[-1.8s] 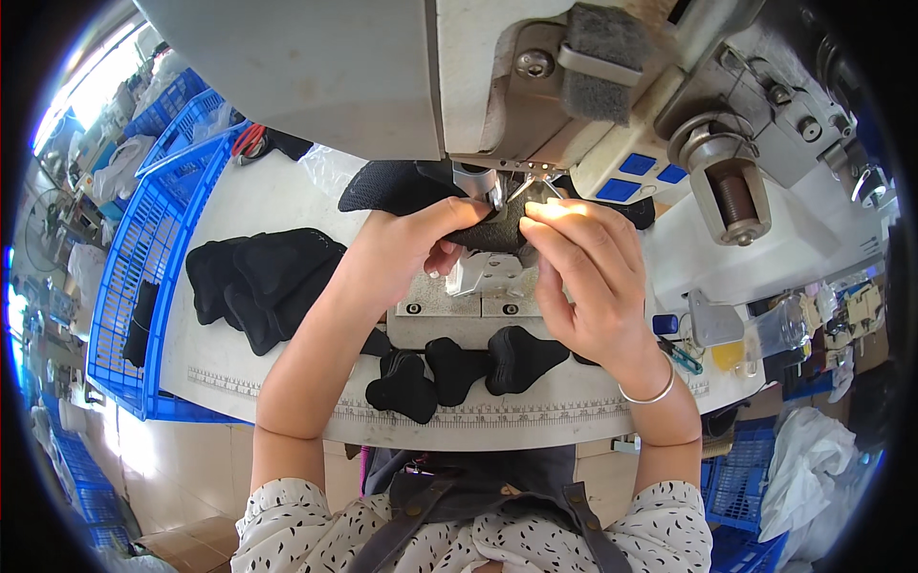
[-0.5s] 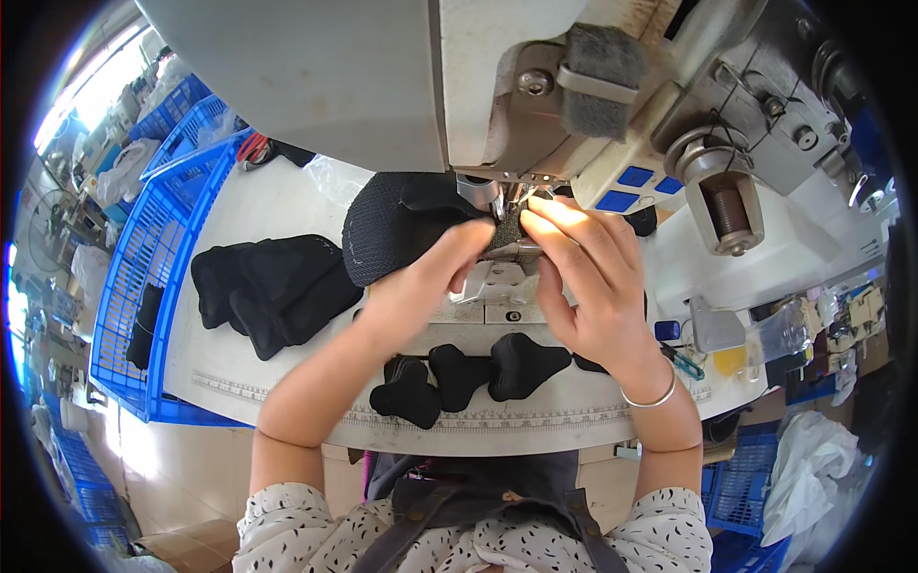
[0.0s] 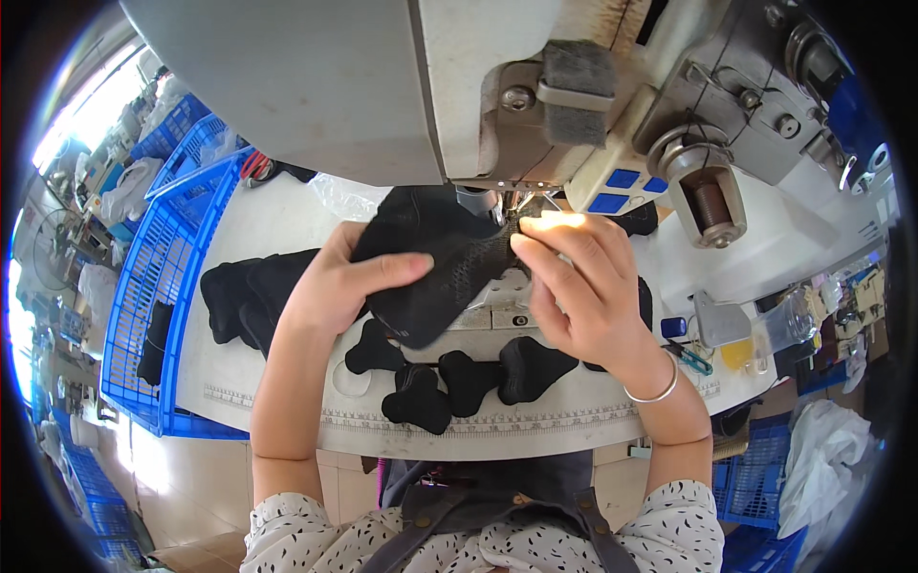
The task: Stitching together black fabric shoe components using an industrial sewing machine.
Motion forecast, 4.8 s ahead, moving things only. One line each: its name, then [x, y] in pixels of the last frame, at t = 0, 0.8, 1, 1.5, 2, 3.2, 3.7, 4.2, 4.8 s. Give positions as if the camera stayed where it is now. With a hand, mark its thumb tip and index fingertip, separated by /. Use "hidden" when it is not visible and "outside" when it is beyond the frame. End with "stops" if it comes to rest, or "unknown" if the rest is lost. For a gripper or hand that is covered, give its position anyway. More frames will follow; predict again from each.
black mesh shoe tongue with stitched patch: [435, 261] [453, 283] [451, 283] [464, 280] [488, 282] [495, 282] [502, 276] [494, 269] [487, 261]
left hand: [425, 260]/[419, 235] [459, 298]/[460, 248] [461, 297]/[465, 254] [476, 296]/[479, 257] [523, 304]/[525, 279] [494, 282]/[508, 271] [511, 285]/[512, 276] [501, 270]/[499, 267] [489, 254]/[484, 242]
right hand: [552, 271]/[530, 240] [554, 273]/[533, 240] [553, 272]/[531, 241] [557, 271]/[532, 236] [557, 274]/[552, 228] [548, 316]/[532, 273] [557, 304]/[548, 262] [555, 297]/[544, 254] [557, 291]/[542, 252]

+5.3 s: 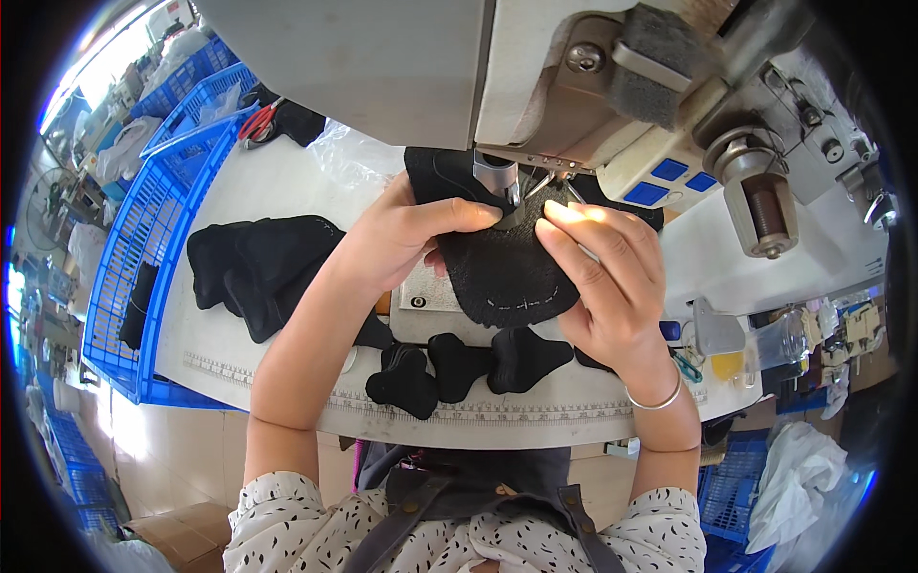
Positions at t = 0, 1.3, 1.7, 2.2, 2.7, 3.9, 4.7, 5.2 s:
black mesh shoe tongue with stitched patch: [495, 236] [490, 217] [490, 214] [477, 223] [471, 223] [479, 235] [488, 234] [486, 229]
left hand: [478, 214]/[489, 195] [493, 214]/[493, 208] [465, 219]/[476, 225] [454, 221]/[463, 218] [467, 234]/[474, 212] [517, 257]/[514, 268] [504, 252]/[501, 266] [506, 246]/[503, 259]
right hand: [568, 278]/[554, 230] [594, 266]/[565, 210] [587, 259]/[562, 214] [564, 263]/[549, 231] [582, 257]/[561, 220] [584, 269]/[559, 215] stops

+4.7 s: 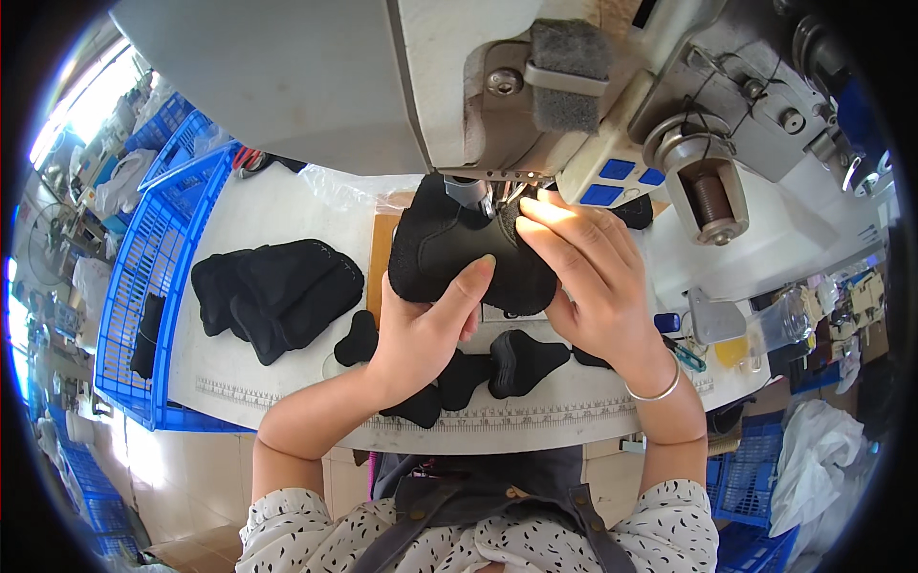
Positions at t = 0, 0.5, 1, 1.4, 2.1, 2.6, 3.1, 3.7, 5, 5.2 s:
black mesh shoe tongue with stitched patch: [470, 244] [468, 239] [465, 231] [466, 228] [300, 287] stops
black mesh shoe tongue panel: hidden hidden hidden hidden [612, 313] [616, 318] [617, 314] [649, 297] [493, 338] [494, 338]
small black three-lobed fabric patch: [357, 341] [357, 341] [357, 341] [357, 341] [357, 341] [363, 342] [360, 339] [387, 368] [481, 418] [484, 420]
left hand: [487, 260]/[488, 273] [488, 254]/[488, 267] [479, 239]/[469, 256] [469, 220]/[469, 237] [305, 292]/[279, 319] [384, 353]/[357, 306] [365, 346]/[347, 310] [372, 353]/[367, 345] [488, 391]/[495, 373] [489, 390]/[498, 377]
right hand: [573, 273]/[538, 228] [571, 270]/[537, 224] [564, 266]/[535, 219] [563, 259]/[539, 215] [620, 322]/[650, 286] [619, 323]/[648, 293] [642, 319]/[667, 278] [652, 319]/[672, 297] [524, 412]/[554, 411] [525, 413]/[555, 413]

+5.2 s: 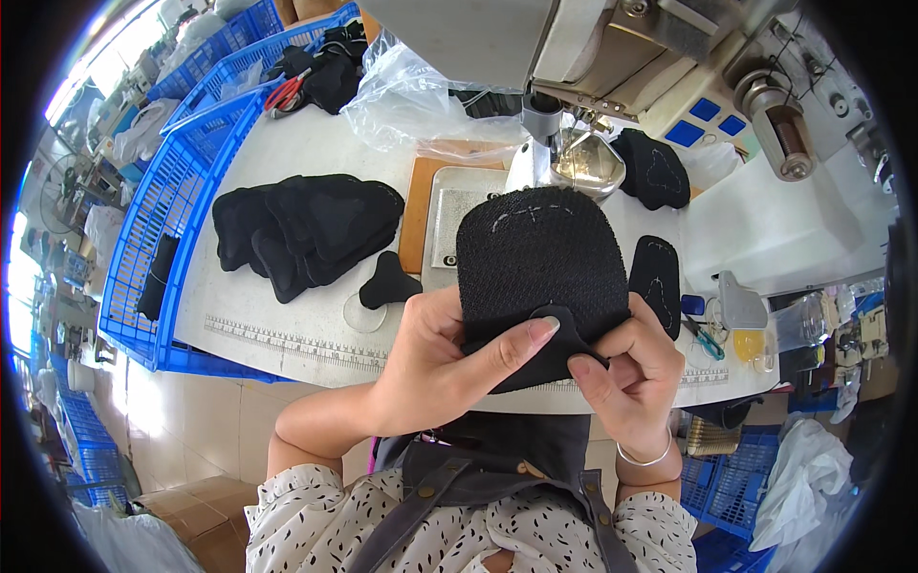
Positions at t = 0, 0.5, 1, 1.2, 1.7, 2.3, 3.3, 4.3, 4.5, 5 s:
black mesh shoe tongue panel: [541, 284] [535, 283] [506, 266] [507, 263] [514, 263] [504, 215] [540, 182] [530, 175] stops
small black three-lobed fabric patch: [552, 348] [549, 343] [550, 328] [555, 328] [531, 326] [508, 219] [542, 169] [538, 162] stops
left hand: [541, 329]/[550, 318] [540, 319]/[538, 333] [508, 294]/[522, 278] [506, 293]/[519, 280] [513, 282]/[521, 287] [496, 176]/[512, 173] [528, 140]/[545, 131] [521, 173]/[524, 200] [527, 172]/[522, 203] [506, 162]/[517, 210]
right hand: [567, 363]/[597, 366] [565, 365]/[592, 363] [579, 358]/[596, 348] [580, 358]/[597, 351] [578, 351]/[576, 326] [573, 239]/[572, 270] [589, 212]/[580, 226] [590, 201]/[578, 232] [588, 204]/[579, 228] [592, 197]/[582, 236]

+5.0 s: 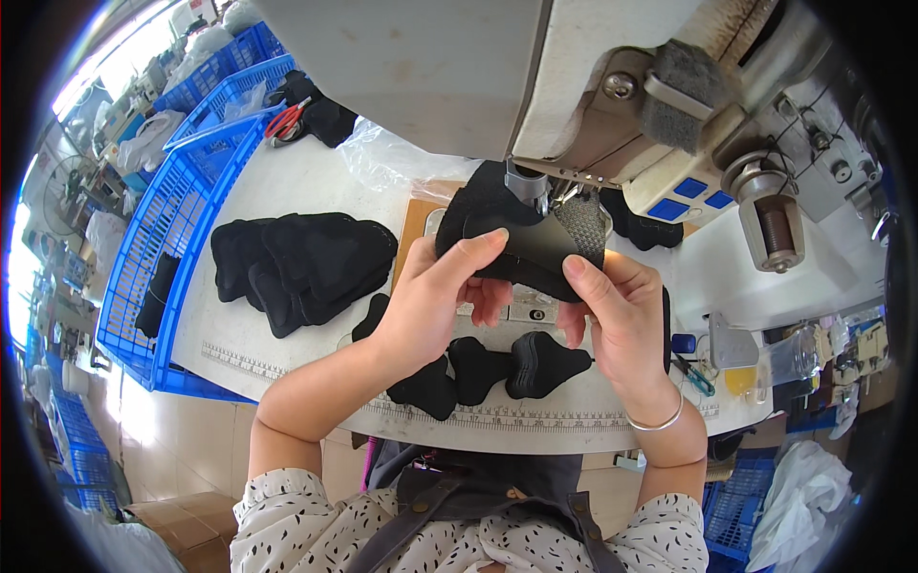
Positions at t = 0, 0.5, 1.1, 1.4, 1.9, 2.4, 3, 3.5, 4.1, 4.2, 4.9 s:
black mesh shoe tongue panel: [518, 232] [521, 228] [512, 233] [511, 224] [516, 210] [522, 209] [507, 205] [486, 209] stops
small black three-lobed fabric patch: [521, 235] [519, 230] [517, 227] [515, 220] [523, 222] [520, 213] [514, 210] [482, 200] [477, 199] [480, 199] [487, 199]
left hand: [491, 220]/[503, 267] [539, 240]/[531, 255] [530, 233]/[527, 218] [519, 224]/[515, 226] [504, 206]/[508, 213] [501, 191]/[509, 198] [502, 193]/[503, 201] [498, 210]/[497, 234] [505, 210]/[500, 232] [509, 212]/[504, 235] [477, 209]/[484, 228]
right hand: [578, 256]/[567, 292] [574, 259]/[560, 282] [606, 275]/[588, 243] [604, 276]/[584, 243] [595, 278]/[576, 240] [592, 269]/[579, 229] [590, 272]/[581, 223] [577, 277]/[563, 239] [587, 275]/[570, 236] [589, 273]/[573, 235] [593, 268]/[582, 222]

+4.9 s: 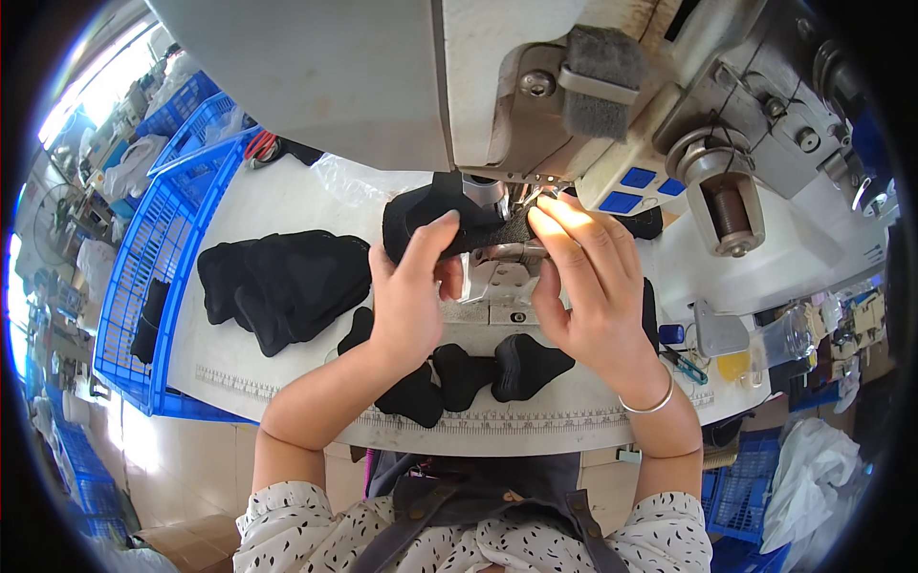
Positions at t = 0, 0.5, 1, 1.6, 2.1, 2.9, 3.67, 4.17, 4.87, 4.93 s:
black mesh shoe tongue panel: [452, 219] [448, 237] [448, 245] [459, 260] [445, 263] [446, 247] [445, 208] [445, 210] [420, 254] [422, 254]
small black three-lobed fabric patch: [452, 209] [454, 224] [453, 234] [470, 253] [474, 253] [472, 241] [456, 207] [452, 207] [451, 226] [454, 225]
left hand: [443, 219]/[451, 238] [451, 248]/[449, 287] [470, 263]/[478, 257] [489, 276]/[496, 272] [489, 281]/[491, 297] [491, 262]/[493, 278] [473, 212]/[480, 229] [474, 211]/[486, 229] [499, 236]/[500, 220] [502, 235]/[500, 217]
right hand: [565, 267]/[548, 223] [566, 273]/[545, 230] [565, 272]/[543, 233] [565, 267]/[549, 234] [550, 283]/[539, 258] [567, 282]/[543, 253] [557, 272]/[539, 251] [558, 274]/[543, 252] [556, 268]/[538, 238] [556, 269]/[540, 236]

